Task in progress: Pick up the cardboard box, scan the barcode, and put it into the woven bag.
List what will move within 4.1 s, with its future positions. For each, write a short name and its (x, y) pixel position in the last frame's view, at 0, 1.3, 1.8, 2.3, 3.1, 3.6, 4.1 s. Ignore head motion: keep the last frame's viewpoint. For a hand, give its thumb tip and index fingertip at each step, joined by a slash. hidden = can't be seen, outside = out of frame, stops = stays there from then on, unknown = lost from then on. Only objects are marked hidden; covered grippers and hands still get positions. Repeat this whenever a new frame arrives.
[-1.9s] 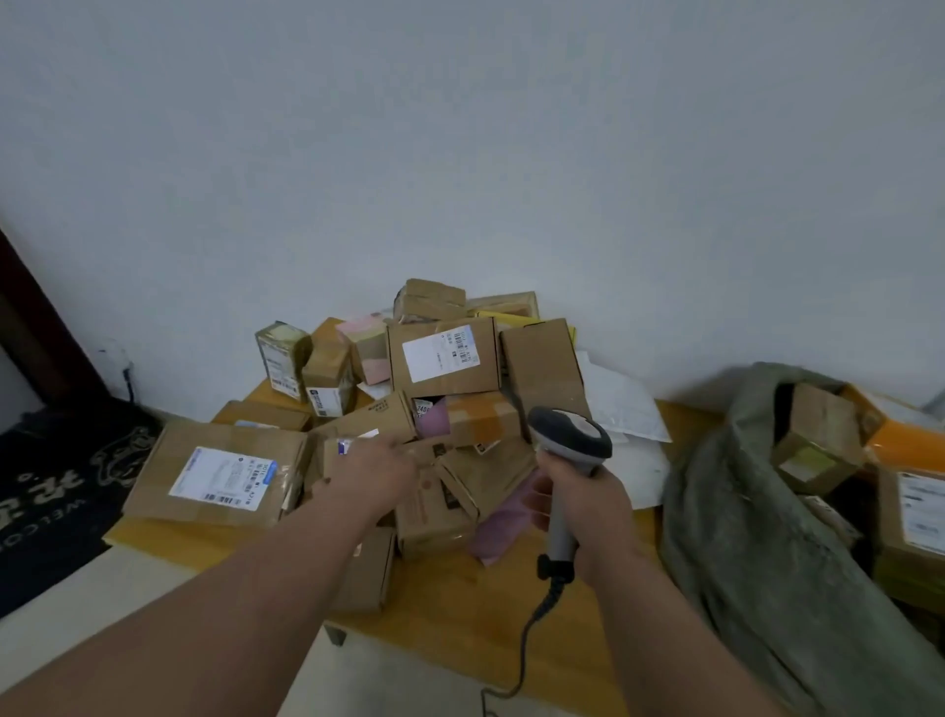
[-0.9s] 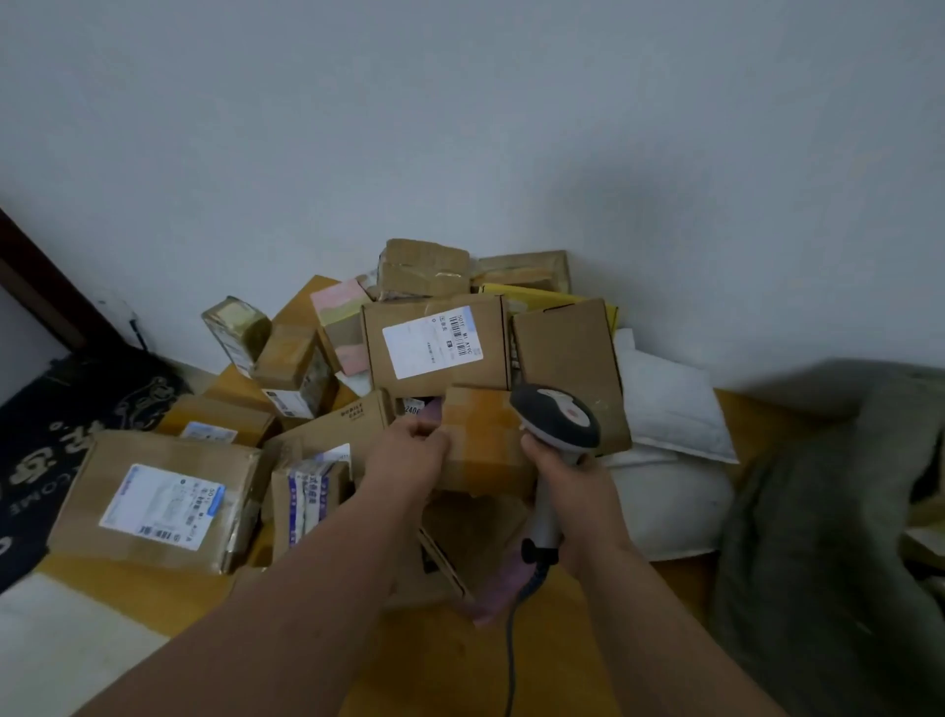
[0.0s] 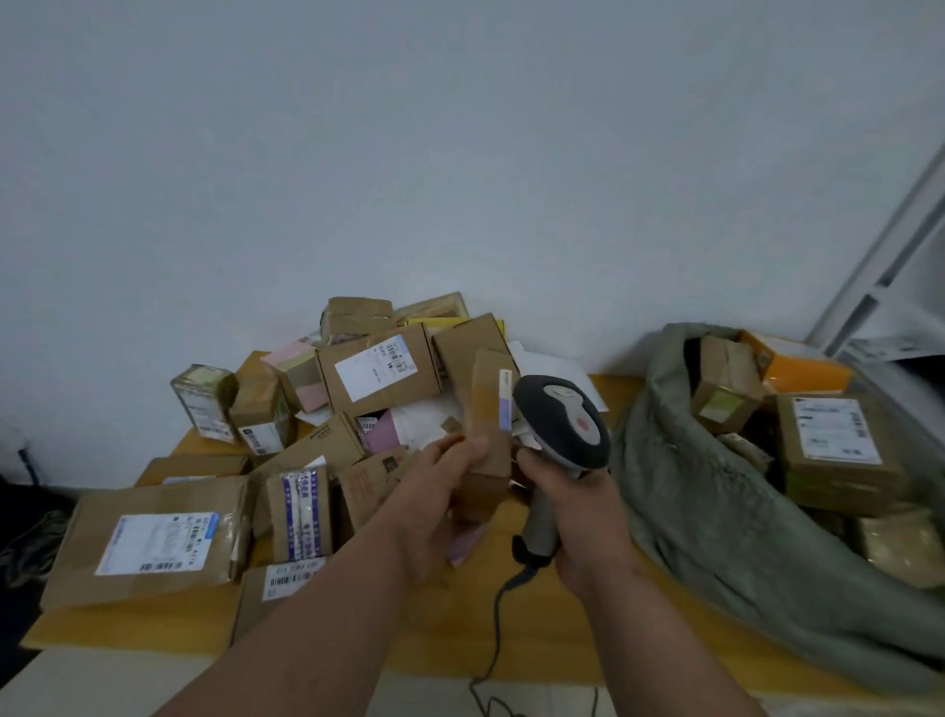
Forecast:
handheld barcode scanner: (555, 455) (731, 483) (760, 492) (774, 498) (844, 492) (891, 452) (765, 434)
small cardboard box with orange tape: (487, 433) (664, 440) (686, 442) (711, 453) (784, 423) (829, 420) (747, 413)
green woven bag: (760, 510) (760, 510) (760, 510) (760, 510) (760, 510) (717, 553) (703, 530)
left hand: (495, 440)/(485, 443) (600, 444)/(578, 424) (605, 419)/(589, 404) (619, 425)/(615, 415) (717, 430)/(688, 424) (707, 392)/(682, 392) (660, 379)/(622, 364)
right hand: (514, 462)/(519, 443) (696, 483)/(697, 483) (731, 507)/(734, 512) (750, 515)/(752, 518) (797, 470)/(816, 454) (844, 444)/(876, 435) (744, 428)/(740, 423)

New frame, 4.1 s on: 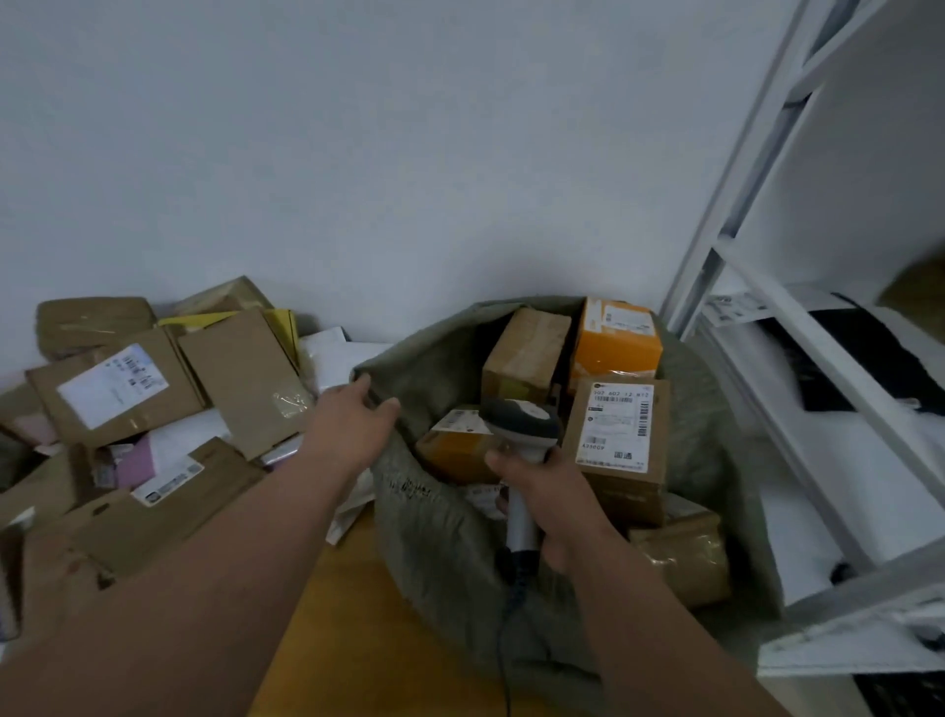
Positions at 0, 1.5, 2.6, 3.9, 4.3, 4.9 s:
handheld barcode scanner: (521, 454) (195, 526) (86, 567) (465, 560) (497, 546) (529, 533)
flat cardboard box with orange-edged label: (165, 506) (165, 506) (38, 498) (375, 425) (397, 426) (419, 417)
green woven bag: (546, 525) (572, 529) stops
left hand: (393, 393)/(365, 372) (13, 552)/(33, 538) outside (289, 464)/(257, 412) (318, 463)/(283, 409) (347, 458)/(315, 412)
right hand: (484, 453)/(505, 437) (159, 527)/(173, 538) outside/(102, 512) (429, 571)/(435, 566) (461, 563)/(472, 554) (498, 550)/(501, 540)

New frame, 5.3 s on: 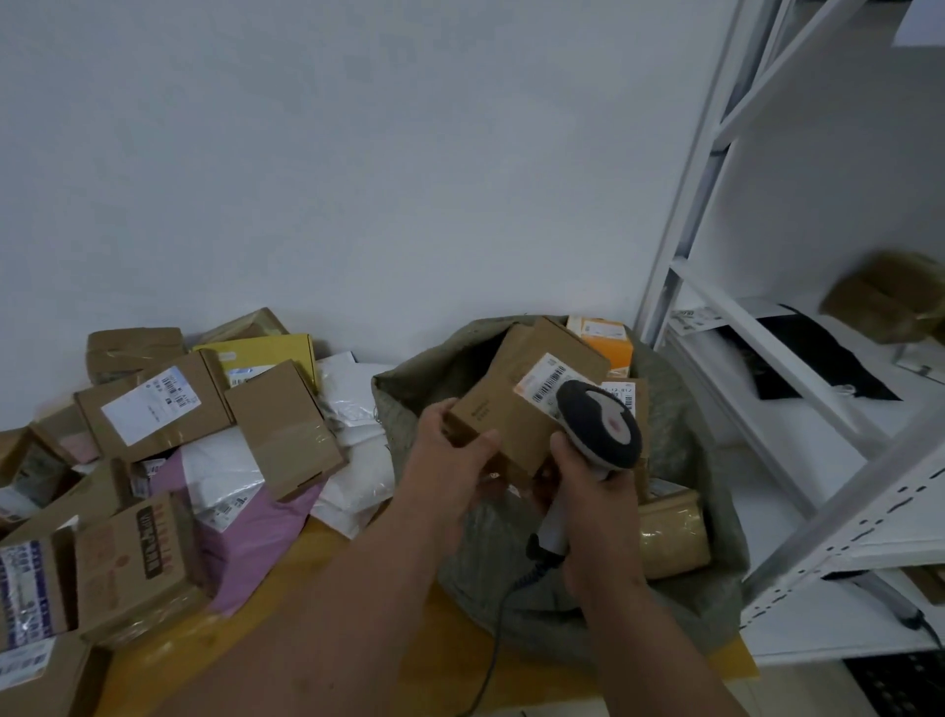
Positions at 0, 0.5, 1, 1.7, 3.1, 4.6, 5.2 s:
handheld barcode scanner: (586, 455) (558, 388) (493, 330) (491, 398) (122, 606) (83, 647) (270, 609)
flat cardboard box with orange-edged label: (529, 396) (506, 386) (461, 362) (443, 398) stops
flat cardboard box with small barcode label: (41, 677) (41, 677) (41, 677) (41, 677) (41, 677) (41, 651) (226, 545)
green woven bag: (554, 510) (543, 523) (511, 498) (531, 526) (576, 499) stops
left hand: (498, 431)/(466, 398) (419, 363)/(415, 354) (386, 299)/(373, 292) (359, 409)/(342, 410) outside outside (119, 615)/(120, 573)
right hand: (548, 436)/(583, 417) (527, 387)/(545, 378) (466, 323)/(485, 323) (464, 395)/(474, 393) (89, 613)/(98, 631) (45, 669)/(53, 652) (238, 614)/(232, 633)

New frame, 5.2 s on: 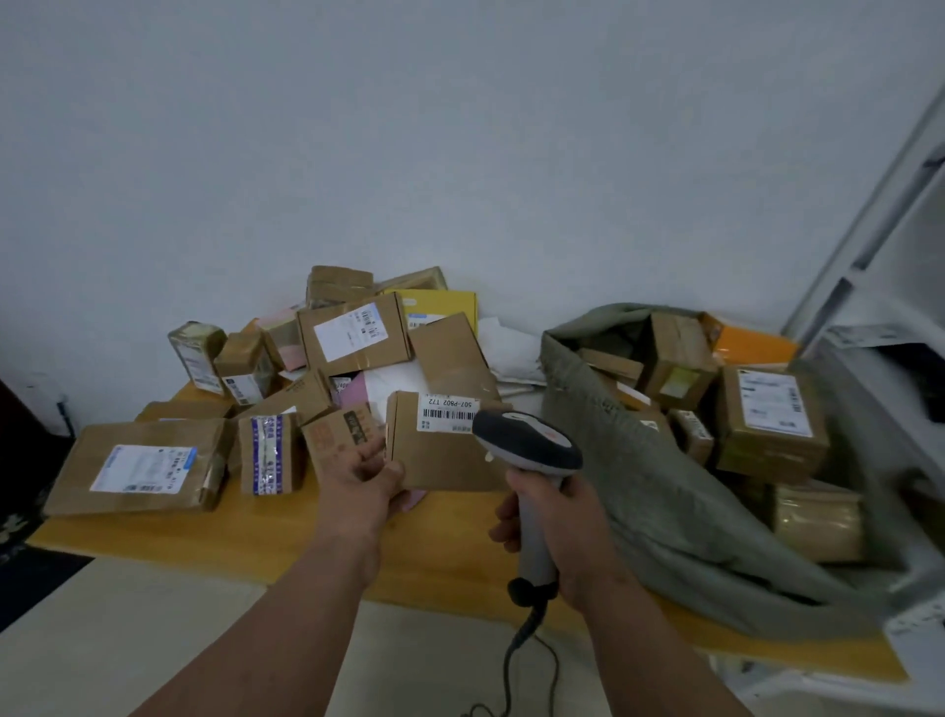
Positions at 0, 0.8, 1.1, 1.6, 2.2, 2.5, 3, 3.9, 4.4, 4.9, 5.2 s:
handheld barcode scanner: (532, 476) (559, 473) (596, 446) (643, 427) (759, 355) (661, 330) (630, 328) (371, 416) (231, 434) (166, 467) (167, 418)
flat cardboard box with small barcode label: (446, 441) (477, 433) (496, 412) (553, 378) (677, 331) (622, 321) hidden hidden hidden hidden hidden
large cardboard box with blue-and-white label: (139, 466) (139, 466) (139, 466) (139, 466) (139, 466) (139, 466) (139, 466) (139, 466) (135, 461) (145, 471) (131, 424)
green woven bag: (701, 495) (701, 495) (701, 495) (701, 495) (645, 491) (638, 451) (670, 469) stops
left hand: (398, 464)/(392, 437) (430, 452)/(421, 423) (435, 421)/(436, 402) (487, 366)/(494, 368) (586, 328)/(566, 346) (570, 283)/(577, 292) (516, 302)/(508, 303) (225, 430)/(225, 429) (109, 443)/(94, 437) (59, 471)/(56, 474) (40, 425)/(48, 433)
right hand: (508, 474)/(501, 488) (537, 475)/(532, 500) (566, 431)/(567, 442) (604, 406)/(626, 404) (722, 325)/(737, 345) (639, 323)/(635, 332) (606, 323)/(601, 334) (347, 428)/(348, 434) (208, 459)/(217, 456) (147, 497)/(151, 478) (136, 434)/(155, 413)

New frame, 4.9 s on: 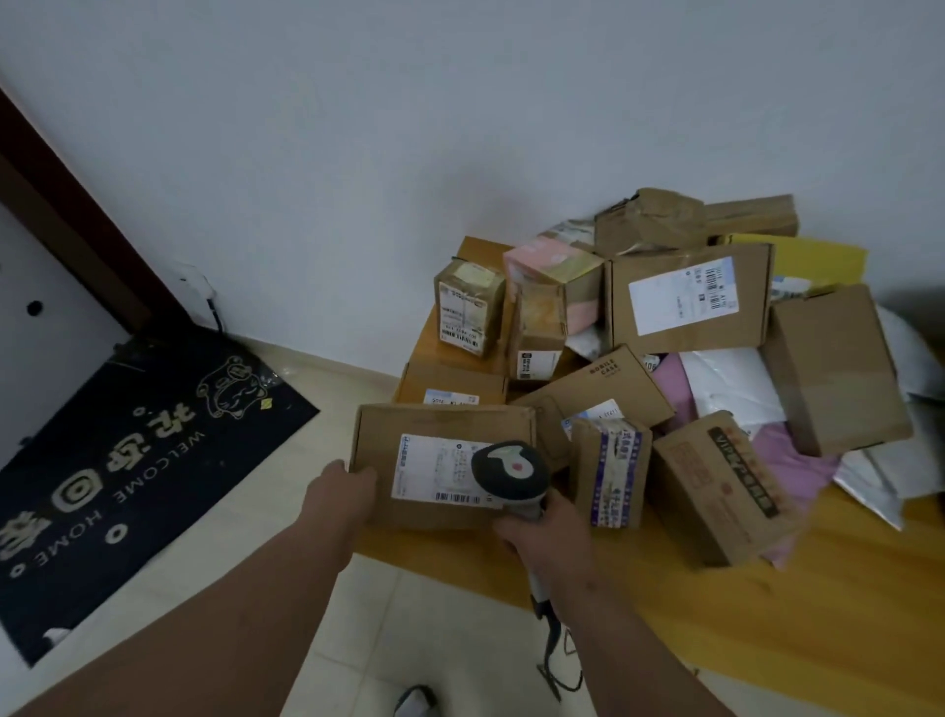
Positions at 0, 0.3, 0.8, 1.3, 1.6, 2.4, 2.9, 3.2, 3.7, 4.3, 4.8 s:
handheld barcode scanner: (515, 495) (556, 452) outside outside outside outside outside outside outside outside outside
large cardboard box with blue-and-white label: (440, 466) (446, 419) (753, 474) outside outside outside outside outside outside outside outside
green woven bag: (933, 355) (933, 355) (933, 355) (933, 355) (933, 355) (933, 355) (933, 355) (933, 355) outside outside outside
left hand: (365, 471)/(345, 461) (359, 424)/(352, 424) (703, 494)/(630, 397) outside/(890, 490) outside outside/(933, 410) outside outside outside outside outside
right hand: (499, 533)/(504, 511) (520, 472)/(533, 439) outside outside outside outside outside outside outside outside outside

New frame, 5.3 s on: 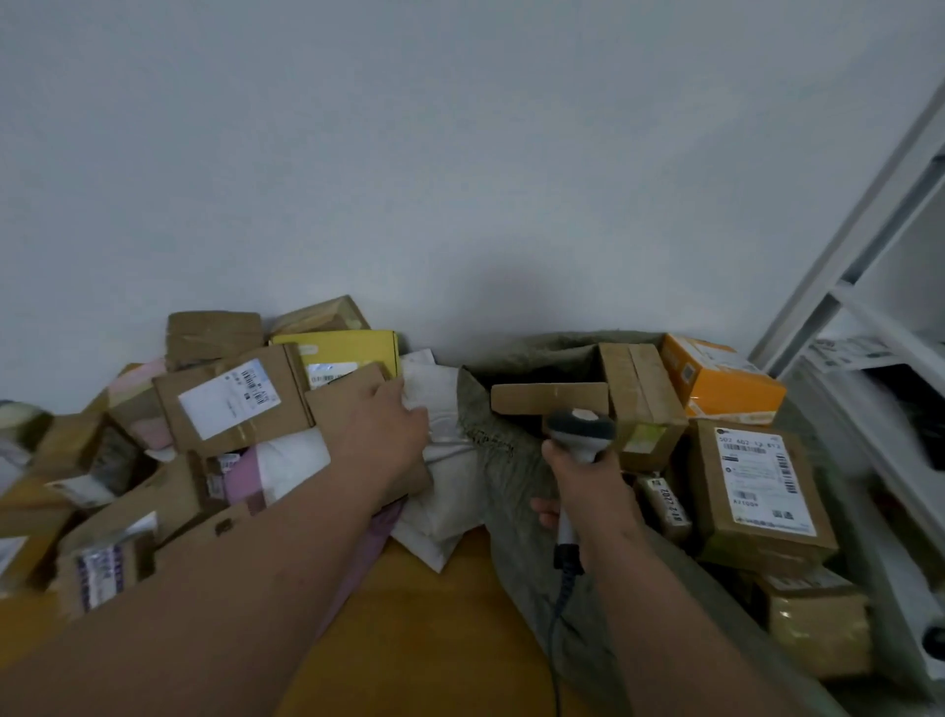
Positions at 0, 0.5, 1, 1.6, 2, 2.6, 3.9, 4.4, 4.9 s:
handheld barcode scanner: (577, 454) (456, 540) (270, 574) (287, 566) (259, 558) (304, 602) (540, 630) (606, 668) (665, 681)
cardboard box with red and black print: (207, 535) (207, 535) (207, 535) (219, 579) (191, 550) (212, 549) (425, 464) (474, 479) (502, 485)
left hand: (418, 404)/(403, 387) (332, 463)/(330, 441) (91, 548)/(99, 525) (185, 606)/(196, 600) (232, 545)/(145, 556) (101, 578)/(196, 573) (398, 545)/(369, 478) (451, 564)/(424, 495) (462, 557)/(436, 490)
right hand: (547, 435)/(573, 440) (421, 533)/(445, 535) (229, 574)/(252, 574) (251, 567)/(284, 549) (226, 577)/(240, 546) (269, 585)/(301, 567) (506, 637)/(515, 679) (570, 685)/(568, 699) (606, 674)/(611, 684)

